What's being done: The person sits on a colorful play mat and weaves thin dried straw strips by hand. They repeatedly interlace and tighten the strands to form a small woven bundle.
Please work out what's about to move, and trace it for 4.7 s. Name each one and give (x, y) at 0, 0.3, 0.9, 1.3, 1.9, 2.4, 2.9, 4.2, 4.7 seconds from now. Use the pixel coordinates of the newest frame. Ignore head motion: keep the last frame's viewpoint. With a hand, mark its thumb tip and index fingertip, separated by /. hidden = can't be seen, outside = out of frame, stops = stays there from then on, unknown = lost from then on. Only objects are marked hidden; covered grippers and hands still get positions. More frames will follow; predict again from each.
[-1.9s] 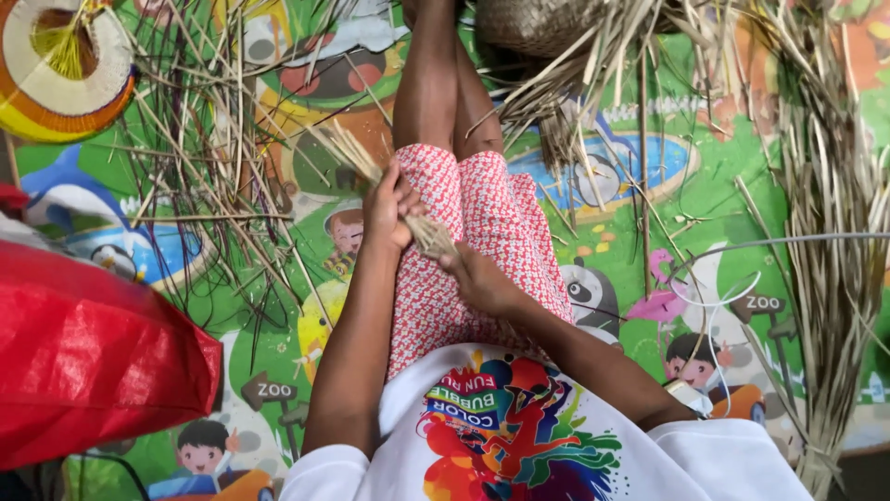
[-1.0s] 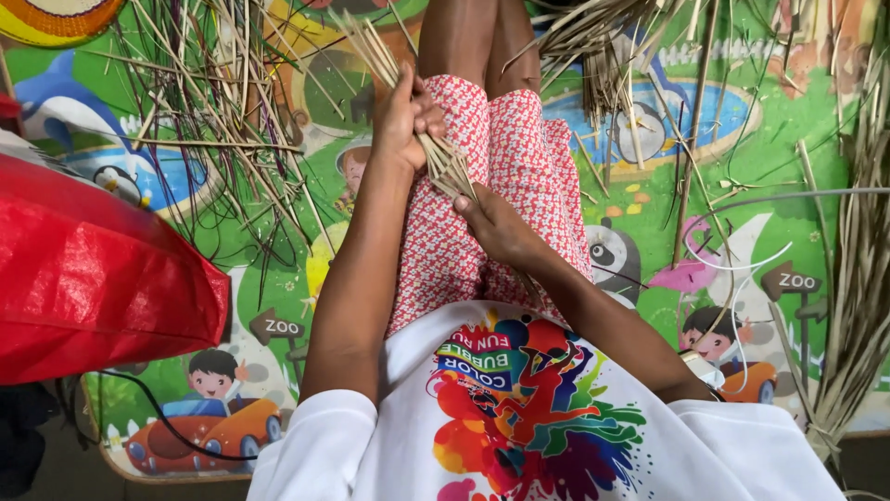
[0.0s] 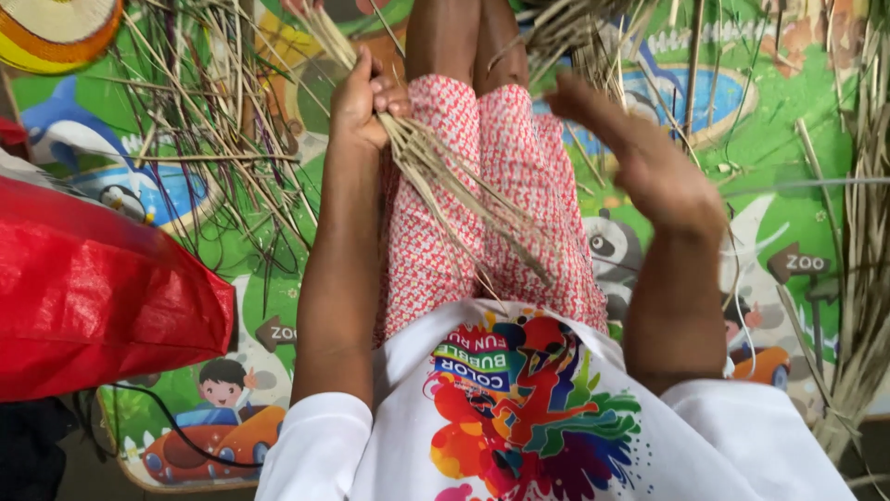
woven straw bundle: (414, 146) (433, 150) (437, 153) (439, 139) (441, 171) (445, 173) (449, 171) (475, 156) (469, 144)
left hand: (365, 46)/(379, 69) (380, 22)/(397, 57) (382, 47)/(402, 73) (369, 26)/(390, 54) (389, 69)/(404, 92) (403, 71)/(414, 97) (402, 81)/(357, 89) (461, 154)/(465, 145) (372, 185)/(372, 179)
right hand: (621, 169)/(565, 83) (408, 193)/(417, 169) (502, 234)/(520, 107) (433, 164)/(436, 160) (471, 215)/(470, 236) (480, 241)/(506, 239) (582, 90)/(583, 87) (475, 141)/(480, 144) (602, 17)/(589, 17)

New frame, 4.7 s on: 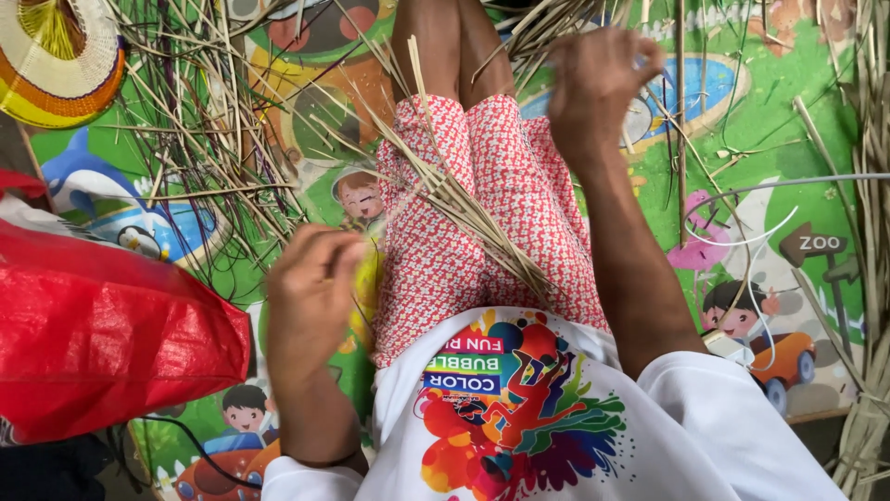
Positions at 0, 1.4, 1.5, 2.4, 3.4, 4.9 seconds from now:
single dried straw strip: hidden (475, 174) (476, 175) (337, 138) hidden hidden
left hand: (359, 246)/(359, 239) (463, 249)/(461, 245) (467, 251)/(465, 250) (351, 219)/(354, 227) (424, 198)/(422, 195) (433, 197)/(426, 202)
right hand: (573, 51)/(559, 53) outside/(479, 15) outside/(477, 16) (573, 22)/(594, 15) (450, 171)/(445, 156) (446, 138)/(427, 166)

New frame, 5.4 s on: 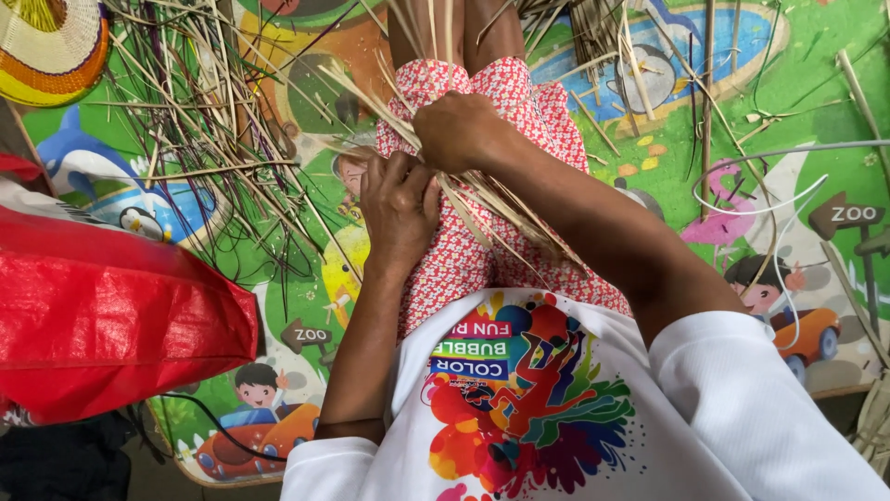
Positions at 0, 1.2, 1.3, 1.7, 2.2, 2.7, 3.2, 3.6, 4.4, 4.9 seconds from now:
left hand: (436, 175)/(427, 176) (423, 168)/(435, 164) (430, 167)/(431, 161) (425, 169)/(430, 165) (431, 174)/(436, 172) (438, 161)/(435, 171) (443, 158)/(435, 161) (426, 159)/(422, 162) (435, 158)/(434, 161) (453, 171)/(444, 175)
right hand: (432, 152)/(447, 158) (455, 198)/(457, 197) (455, 197)/(455, 196) (445, 177)/(455, 170) (449, 166)/(449, 174) (427, 131)/(440, 141) (443, 133)/(440, 132) (431, 143)/(444, 142) (459, 188)/(458, 187) (444, 153)/(451, 169)

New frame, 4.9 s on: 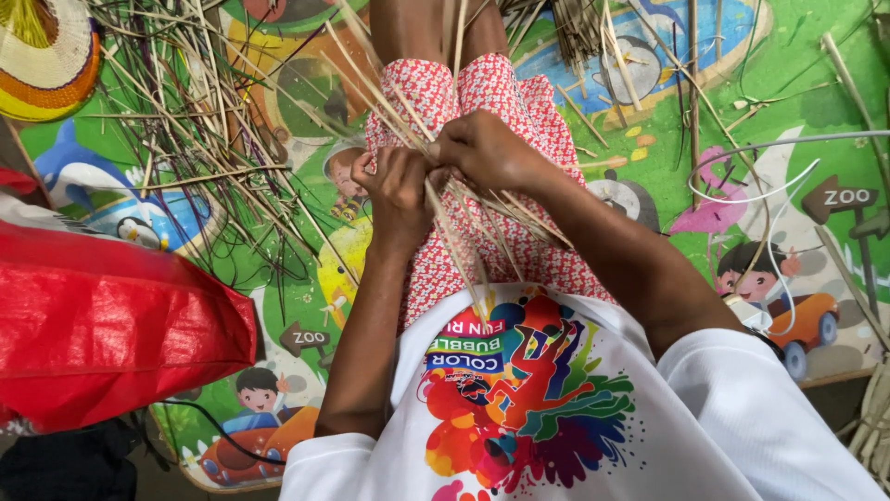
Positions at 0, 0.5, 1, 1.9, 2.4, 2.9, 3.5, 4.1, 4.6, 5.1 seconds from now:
left hand: (444, 167)/(435, 171) (439, 163)/(430, 159) (419, 156)/(419, 160) (426, 155)/(422, 154) (427, 156)/(423, 161) (429, 150)/(424, 154) (441, 148)/(433, 142) (416, 122)/(375, 100) (436, 169)/(426, 127) (439, 156)/(439, 139)
right hand: (433, 149)/(441, 165) (420, 138)/(429, 145) (443, 177)/(445, 175) (440, 175)/(441, 169) (433, 126)/(434, 155) (440, 191)/(436, 181) (417, 198)/(417, 192) (409, 186)/(450, 200) (425, 194)/(443, 200) (424, 192)/(442, 198)

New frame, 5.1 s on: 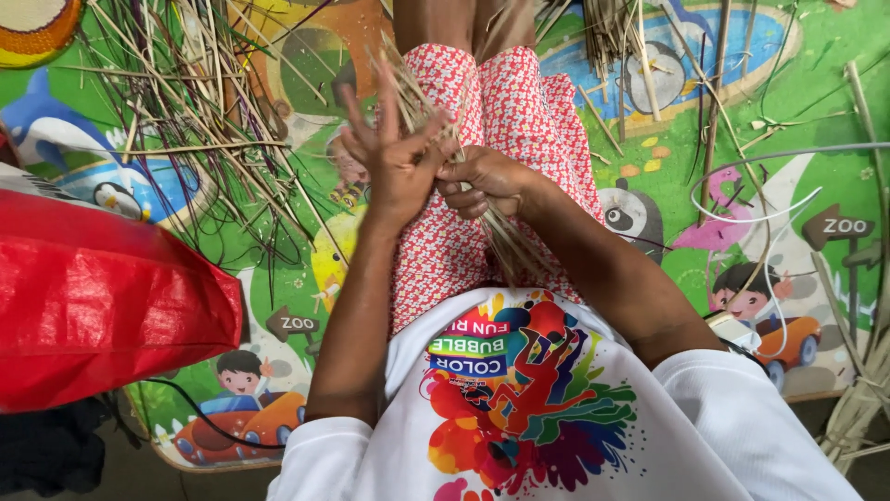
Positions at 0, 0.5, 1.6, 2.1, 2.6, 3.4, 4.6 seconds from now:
woven straw bundle: (446, 145) (443, 138) (450, 141) (451, 141) (443, 135) (442, 162) (429, 163)
left hand: (455, 139)/(457, 120) (412, 146)/(403, 149) (437, 134)/(426, 139) (450, 154)/(444, 111) (453, 142)/(427, 108) (450, 153)/(428, 102) (368, 93)/(397, 80)
right hand: (435, 175)/(454, 183) (439, 150)/(435, 169) (427, 181)/(437, 184) (439, 179)/(461, 184) (437, 174)/(447, 174) (480, 170)/(462, 129) (441, 215)/(438, 199)

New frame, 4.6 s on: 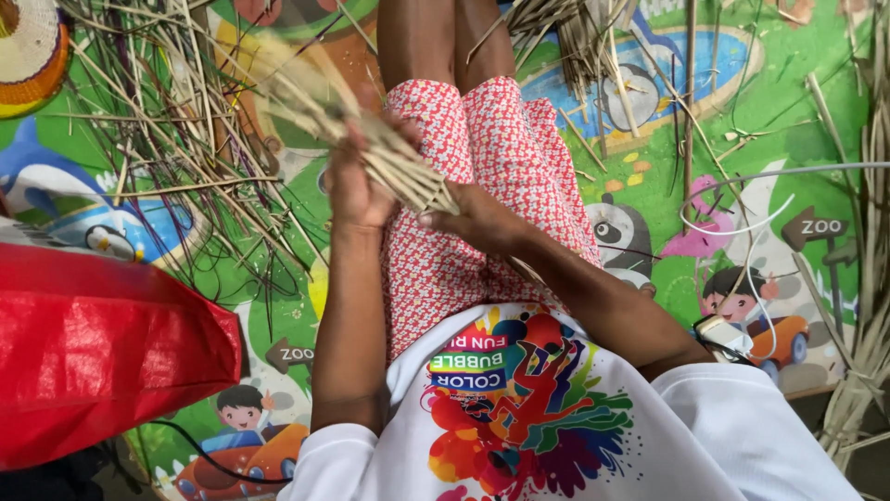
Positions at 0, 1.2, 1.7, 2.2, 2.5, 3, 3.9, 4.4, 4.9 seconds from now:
woven straw bundle: (414, 181) (436, 186) (441, 183) (438, 175) (436, 168) (439, 173) (429, 171) (431, 181) (435, 182)
left hand: (352, 117)/(380, 103) (372, 87)/(400, 113) (355, 57)/(380, 88) unknown
right hand: (429, 230)/(426, 215) (466, 255)/(491, 135) (445, 213)/(457, 220) (437, 207)/(452, 206) (433, 204)/(449, 206) (439, 208)/(453, 203) (442, 211)/(449, 205) stops

